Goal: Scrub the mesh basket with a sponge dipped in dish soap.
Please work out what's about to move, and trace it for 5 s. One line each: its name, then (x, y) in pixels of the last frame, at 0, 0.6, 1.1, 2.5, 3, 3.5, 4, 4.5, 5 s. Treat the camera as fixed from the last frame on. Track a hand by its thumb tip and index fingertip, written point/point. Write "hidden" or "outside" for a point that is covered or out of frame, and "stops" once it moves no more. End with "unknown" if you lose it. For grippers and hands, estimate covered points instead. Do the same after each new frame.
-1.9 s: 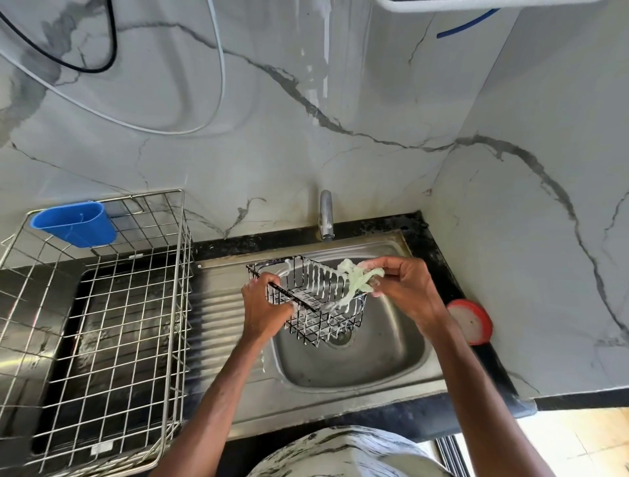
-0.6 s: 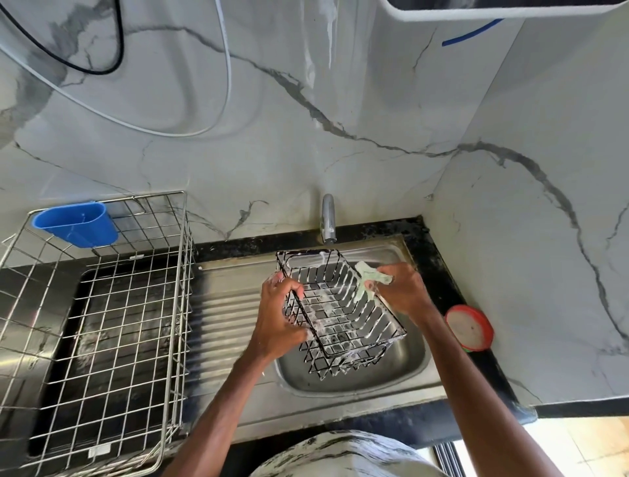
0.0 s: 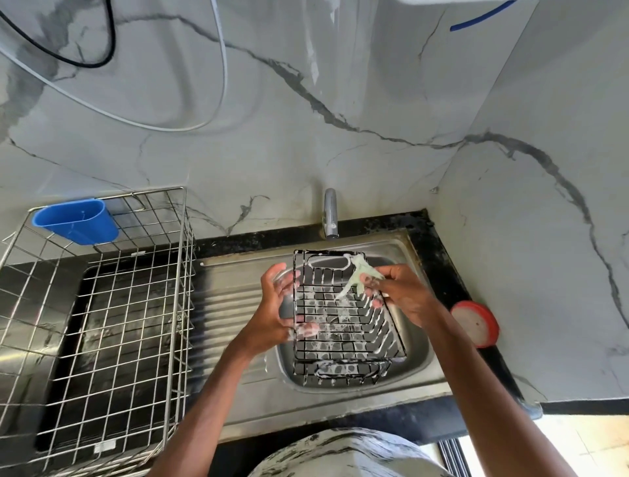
black wire mesh basket: (342, 317) (334, 301) (333, 307) (336, 323) (329, 319) (323, 324) (323, 314) (315, 306) (315, 307)
pale green scrubbing sponge: (360, 273) (371, 257) (376, 282) (347, 286) (349, 280) (334, 280) (349, 294) (347, 287) (349, 298)
left hand: (322, 332)/(294, 268) (281, 319)/(304, 320) (282, 314)/(295, 314) (301, 313)/(298, 308) (307, 298)/(285, 277) (306, 304)/(287, 283) (314, 294)/(290, 276) (307, 297)/(279, 276) (306, 303)/(280, 280)
right hand: (361, 281)/(360, 282) (374, 266)/(368, 264) (373, 292)/(371, 291) (358, 286)/(357, 277) (355, 269)/(354, 279) (344, 277)/(342, 276) (360, 308)/(354, 303) (361, 289)/(354, 289) (365, 299)/(358, 299)

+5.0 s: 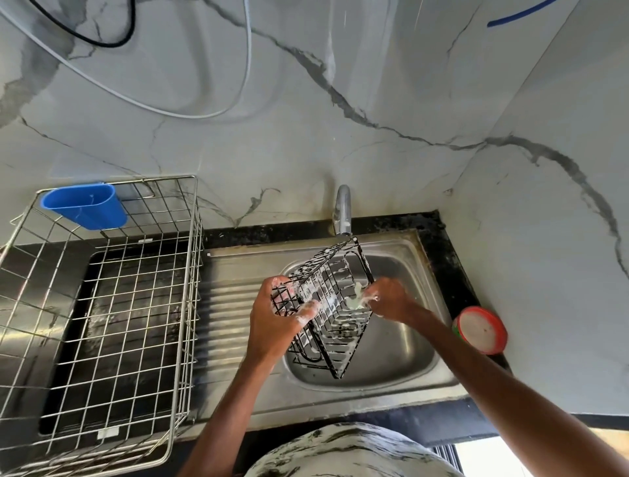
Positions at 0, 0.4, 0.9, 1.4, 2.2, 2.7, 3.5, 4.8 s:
black wire mesh basket: (327, 307) (331, 312) (329, 330) (328, 323) (330, 326) (338, 330) (330, 332) (309, 305)
pale green scrubbing sponge: (358, 297) (358, 296) (350, 286) (338, 270) (326, 281) (327, 282) (334, 286) (335, 334)
left hand: (318, 302)/(292, 277) (330, 325)/(296, 300) (283, 345)/(290, 324) (311, 305)/(313, 317) (333, 313)/(317, 319) (340, 314)/(321, 325) (330, 313)/(293, 315) (321, 298)/(292, 286)
right hand: (374, 299)/(366, 298) (372, 309)/(366, 304) (368, 297)/(354, 292) (353, 277)/(344, 281) (335, 275)/(326, 272) (339, 289)/(335, 284) (351, 293)/(334, 285) (344, 336)/(333, 331)

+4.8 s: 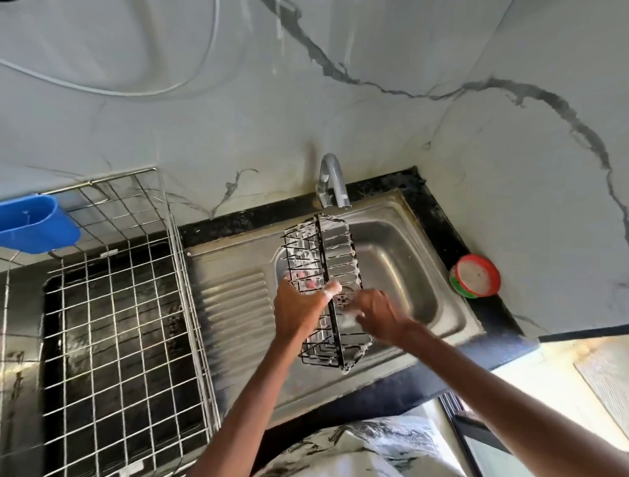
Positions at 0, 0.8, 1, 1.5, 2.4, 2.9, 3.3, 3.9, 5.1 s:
black wire mesh basket: (326, 290) (313, 297) (311, 293) (310, 290) (308, 285) (305, 287) (298, 283) (305, 275) (295, 276)
pale green scrubbing sponge: (350, 311) (333, 302) (329, 300) (332, 321) (328, 344) (330, 342) (328, 322) (329, 342) (359, 301)
left hand: (342, 281)/(299, 272) (328, 293)/(297, 284) (326, 287)/(293, 277) (325, 293)/(290, 280) (320, 302)/(285, 277) (319, 300)/(284, 278) (312, 303)/(280, 279) (316, 306)/(283, 276) (278, 289)/(271, 282)
right hand: (359, 310)/(346, 308) (345, 322)/(336, 321) (338, 293)/(334, 299) (342, 312)/(328, 314) (331, 341)/(318, 334) (333, 340)/(323, 340) (348, 318)/(332, 321) (330, 343)/(319, 340) (375, 295)/(360, 289)

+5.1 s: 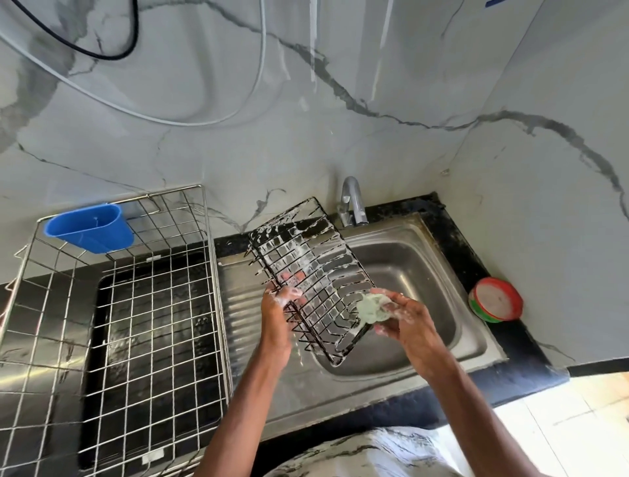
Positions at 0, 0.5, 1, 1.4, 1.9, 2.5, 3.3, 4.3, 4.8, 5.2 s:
black wire mesh basket: (313, 280) (316, 269) (322, 281) (325, 300) (342, 317) (332, 308) (331, 310) (328, 304) (333, 307) (341, 308)
pale green scrubbing sponge: (371, 309) (357, 318) (384, 278) (375, 258) (356, 254) (354, 269) (338, 272) (343, 297) (350, 302) (346, 265)
left hand: (297, 288)/(291, 286) (315, 304)/(290, 287) (232, 261)/(281, 287) (268, 286)/(271, 259) (321, 304)/(325, 305) (334, 295)/(323, 301) (338, 307)/(304, 291) (332, 302)/(317, 298) (340, 308)/(314, 297) (341, 310)/(321, 297)
right hand: (387, 303)/(374, 297) (361, 320)/(359, 322) (390, 276)/(388, 281) (383, 253)/(378, 246) (361, 248)/(350, 235) (371, 268)/(354, 262) (356, 283)/(336, 264) (360, 311)/(346, 298) (365, 299)/(349, 293) (355, 270)/(345, 268)

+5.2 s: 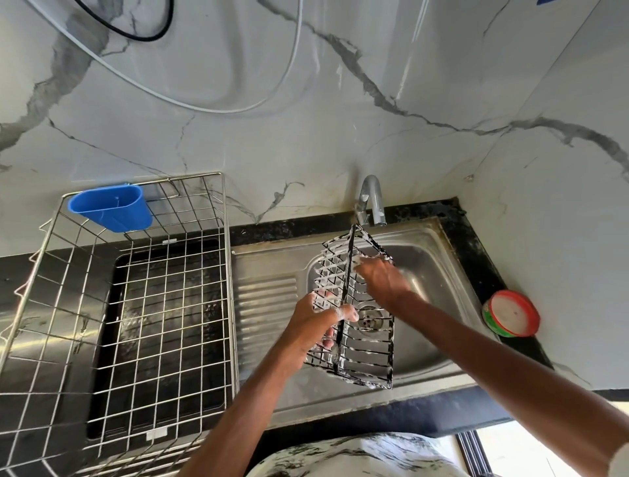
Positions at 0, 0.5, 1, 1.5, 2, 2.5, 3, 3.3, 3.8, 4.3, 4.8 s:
black wire mesh basket: (353, 309) (349, 297) (345, 294) (348, 301) (342, 301) (334, 294) (333, 292) (333, 294) (321, 288) (338, 298) (338, 299)
pale green scrubbing sponge: (360, 266) (359, 297) (353, 291) (360, 263) (357, 314) (353, 330) (342, 332) (382, 353) (368, 321) (362, 251) (365, 275)
left hand: (353, 311)/(333, 295) (362, 307)/(331, 295) (360, 308)/(322, 286) (363, 314)/(329, 290) (359, 318)/(321, 298) (348, 313)/(305, 289) (342, 317)/(315, 294) (343, 319)/(313, 290) (329, 302)/(289, 285) (347, 314)/(317, 297) (336, 312)/(315, 295)
right hand: (369, 271)/(358, 268) (371, 313)/(367, 317) (360, 314)/(352, 295) (365, 263)/(356, 263) (371, 313)/(360, 314) (372, 341)/(357, 338) (355, 335)/(347, 330) (391, 349)/(370, 346) (365, 317)/(362, 315) (373, 252)/(365, 247) (379, 279)/(369, 274)

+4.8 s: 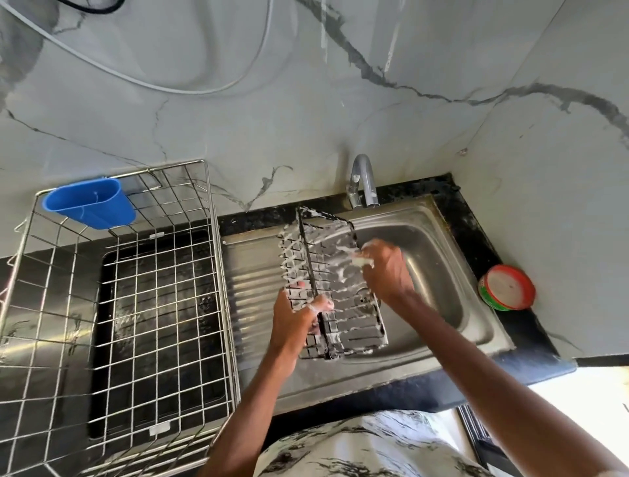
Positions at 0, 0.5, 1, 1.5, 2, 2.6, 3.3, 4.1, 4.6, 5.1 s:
black wire mesh basket: (332, 285) (332, 290) (355, 304) (357, 304) (353, 289) (350, 291) (352, 289) (341, 281) (396, 271) (451, 259)
pale green scrubbing sponge: (360, 259) (364, 287) (376, 225) (328, 215) (328, 248) (346, 239) (346, 232) (357, 261) (442, 260) (526, 273)
left hand: (331, 299)/(309, 282) (334, 300)/(302, 286) (345, 321)/(336, 321) (339, 310)/(345, 317) (337, 297)/(339, 297) (348, 307)/(334, 302) (348, 305)/(313, 276) (346, 302)/(312, 274) (396, 290)/(347, 264) (473, 274)/(425, 274)
right hand: (374, 262)/(364, 257) (382, 298)/(365, 290) (377, 232)/(368, 227) (330, 226)/(326, 211) (334, 263)/(324, 241) (364, 254)/(373, 236) (348, 238)/(347, 226) (373, 271)/(364, 252) (457, 272)/(458, 248) (541, 273)/(532, 263)

